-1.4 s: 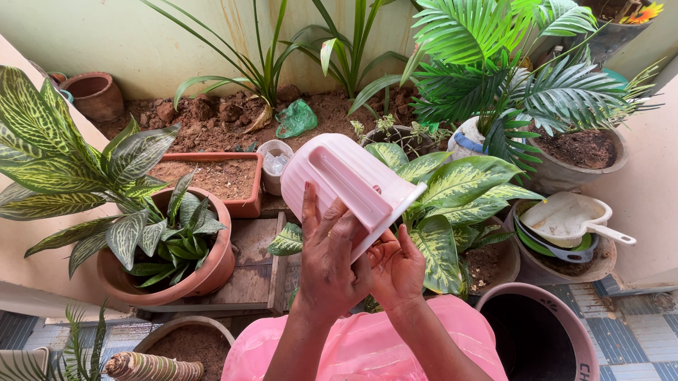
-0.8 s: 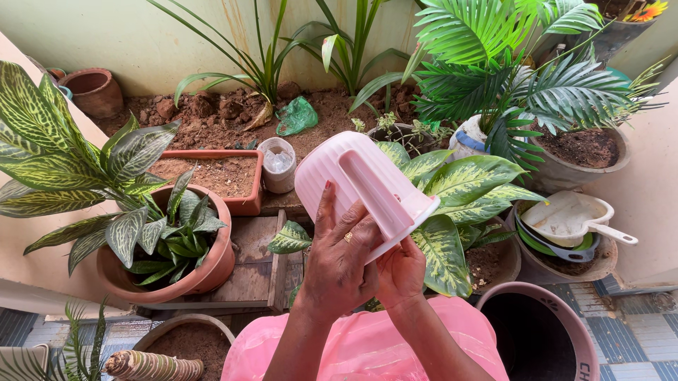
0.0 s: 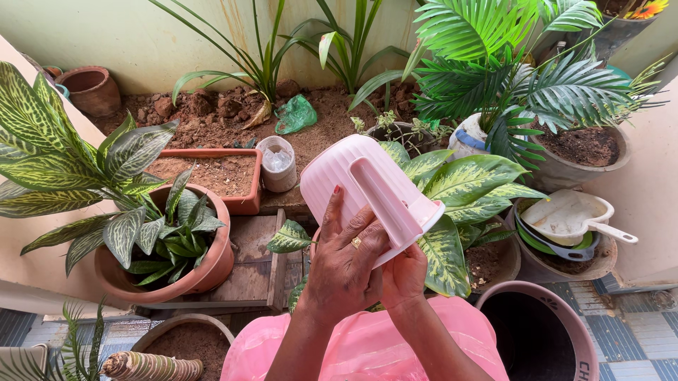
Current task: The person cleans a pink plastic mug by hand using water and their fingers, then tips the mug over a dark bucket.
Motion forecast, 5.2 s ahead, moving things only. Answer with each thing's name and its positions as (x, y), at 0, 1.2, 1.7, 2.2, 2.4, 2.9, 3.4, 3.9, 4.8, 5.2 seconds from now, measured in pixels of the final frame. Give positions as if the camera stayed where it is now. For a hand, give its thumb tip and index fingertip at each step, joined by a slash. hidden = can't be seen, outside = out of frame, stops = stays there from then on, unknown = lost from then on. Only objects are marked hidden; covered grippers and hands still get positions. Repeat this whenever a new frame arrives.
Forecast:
pink plastic mug: (369, 195) (342, 191) (338, 193) (339, 195) (342, 193) (359, 185) (351, 177) (325, 183) (331, 182) (340, 184)
left hand: (371, 252)/(390, 234) (353, 232)/(360, 216) (349, 233)/(359, 218) (352, 232)/(356, 217) (353, 234)/(353, 216) (369, 227)/(367, 208) (352, 214)/(354, 194) (329, 216)/(327, 194) (338, 220)/(339, 202) (345, 221)/(347, 204)
right hand: (406, 230)/(386, 214) (389, 228)/(365, 226) (385, 222)/(357, 220) (387, 225)/(362, 220) (391, 223)/(363, 221) (401, 221)/(373, 213) (381, 223)/(363, 208) (362, 231)/(345, 211) (385, 220)/(371, 199) (391, 228)/(371, 205)

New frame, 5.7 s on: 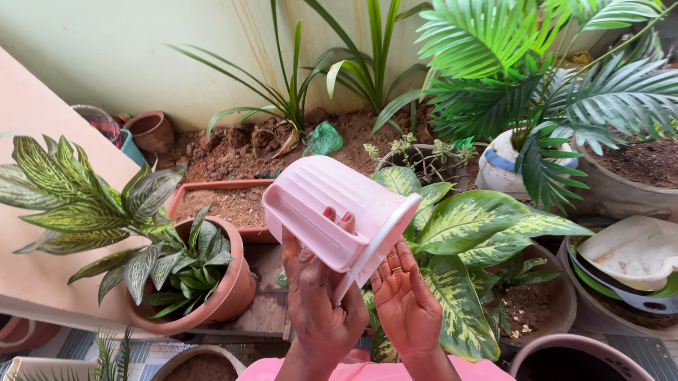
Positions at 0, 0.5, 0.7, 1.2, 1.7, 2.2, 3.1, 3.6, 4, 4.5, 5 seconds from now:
pink plastic mug: (337, 219) (385, 205) (390, 204) (408, 190) (418, 189) (420, 191) (381, 202) (337, 208) (315, 215) (301, 227) (292, 232)
left hand: (343, 264)/(337, 243) (383, 249)/(380, 223) (388, 242)/(391, 215) (408, 231)/(415, 197) (415, 233)/(427, 200) (413, 242)/(427, 202) (378, 249)/(381, 222) (339, 254)/(342, 224) (326, 260)/(320, 230) (318, 272)/(315, 242) (306, 280)/(304, 251)
right hand: (416, 265)/(393, 233) (444, 264)/(417, 233) (447, 262)/(418, 235) (460, 261)/(429, 239) (469, 264)/(436, 241) (470, 265)/(431, 238) (451, 266)/(411, 240) (409, 272)/(376, 244) (397, 272)/(364, 253) (383, 275)/(350, 260) (382, 275)/(343, 261)

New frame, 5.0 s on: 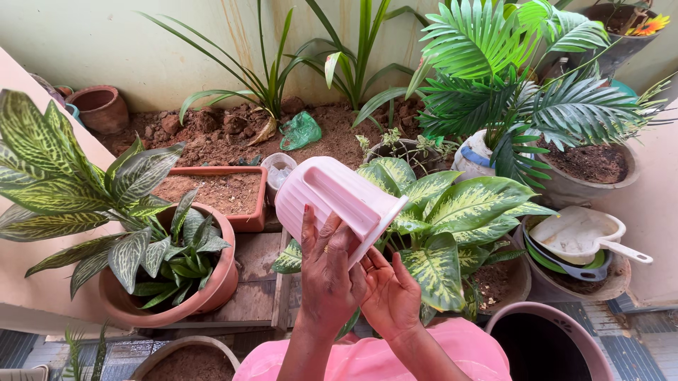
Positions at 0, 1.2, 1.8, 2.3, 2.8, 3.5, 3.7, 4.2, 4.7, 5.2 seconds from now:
pink plastic mug: (337, 206) (339, 205) (337, 209) (331, 210) (334, 208) (347, 206) (355, 206) (371, 208) (380, 209) (363, 211)
left hand: (348, 251)/(353, 222) (348, 251)/(354, 223) (348, 251)/(352, 227) (344, 253)/(341, 225) (348, 255)/(349, 227) (367, 248)/(367, 226) (370, 248)/(374, 226) (385, 258)/(391, 231) (388, 263)/(399, 234) (378, 259)/(386, 228)
right hand: (399, 250)/(359, 240) (398, 249)/(359, 242) (395, 247)/(359, 239) (387, 246)/(366, 237) (393, 247)/(365, 240) (408, 243)/(379, 232) (414, 244)/(381, 230) (421, 249)/(391, 238) (423, 248)/(395, 236) (416, 249)/(379, 239)

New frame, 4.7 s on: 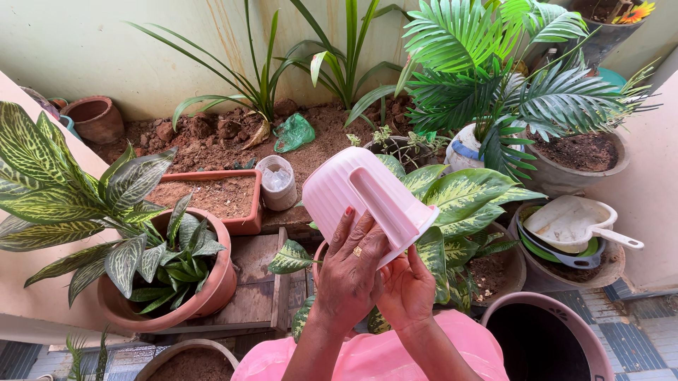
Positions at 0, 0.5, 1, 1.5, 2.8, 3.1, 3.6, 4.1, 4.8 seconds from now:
pink plastic mug: (367, 204) (349, 207) (351, 212) (351, 216) (370, 222) (361, 210) (361, 206) (369, 198) (372, 190)
left hand: (377, 257)/(385, 228) (366, 254)/(372, 222) (358, 252)/(366, 223) (356, 252)/(361, 216) (380, 271)/(394, 242) (374, 258)/(383, 229) (373, 255)/(385, 226) (381, 241)/(399, 217) (390, 234)/(403, 210)
right hand: (414, 243)/(386, 232) (406, 244)/(370, 236) (405, 246)/(373, 240) (411, 249)/(382, 247) (428, 253)/(393, 239) (425, 246)/(388, 231) (422, 243)/(383, 230) (422, 240)/(391, 221) (421, 231)/(386, 215)

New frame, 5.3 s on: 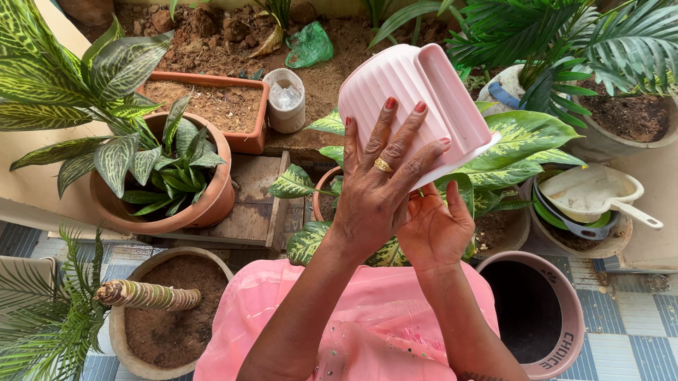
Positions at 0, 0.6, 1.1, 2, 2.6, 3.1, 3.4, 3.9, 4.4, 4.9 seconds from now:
pink plastic mug: (414, 117) (425, 113) (439, 110) (455, 120) (470, 121) (471, 118) (450, 114) (406, 88) (378, 93) (390, 101)
left hand: (423, 173)/(443, 143) (429, 171)/(446, 140) (442, 169)/(464, 138) (457, 183)/(483, 153) (465, 183)/(495, 159) (467, 181)/(497, 153) (451, 176)/(477, 151) (389, 144)/(414, 121) (372, 155)/(386, 125) (404, 159)/(406, 132)
right hand: (455, 181)/(415, 166) (467, 186)/(425, 167) (473, 183)/(432, 162) (482, 187)/(443, 162) (491, 190)/(456, 163) (490, 185)/(456, 158) (465, 183)/(444, 157) (408, 194)/(421, 148) (393, 192)/(400, 149) (410, 185)/(398, 154)

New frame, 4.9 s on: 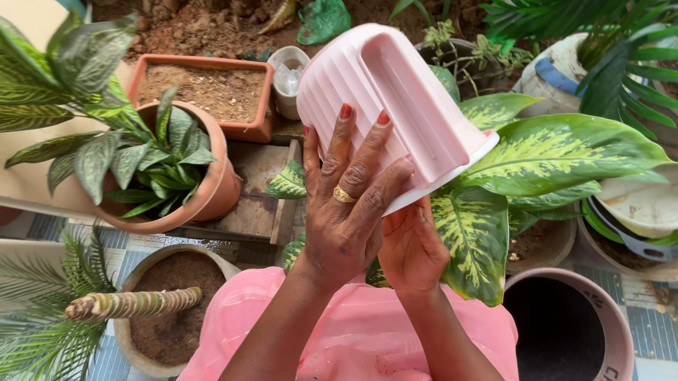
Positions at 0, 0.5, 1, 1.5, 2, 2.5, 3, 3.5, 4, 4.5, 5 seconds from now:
pink plastic mug: (389, 116) (384, 120) (331, 129) (313, 124) (375, 123) (493, 128) (523, 135) (503, 132) (435, 121) (368, 123) (360, 121)
left hand: (407, 196)/(409, 161) (391, 192)/(404, 163) (343, 196)/(350, 165) (319, 196)/(327, 166) (365, 205)/(380, 171) (461, 213)/(482, 180) (489, 219)/(516, 196) (465, 218)/(488, 187) (418, 201)/(432, 165) (354, 196)/(371, 166) (345, 202)/(363, 167)
right hand: (422, 213)/(412, 165) (406, 217)/(395, 167) (389, 215)/(364, 178) (384, 227)/(358, 173) (431, 237)/(408, 170) (501, 240)/(482, 180) (521, 242)/(502, 183) (515, 243)/(495, 178) (460, 227)/(443, 173) (408, 225)/(396, 178) (405, 231)/(389, 179)

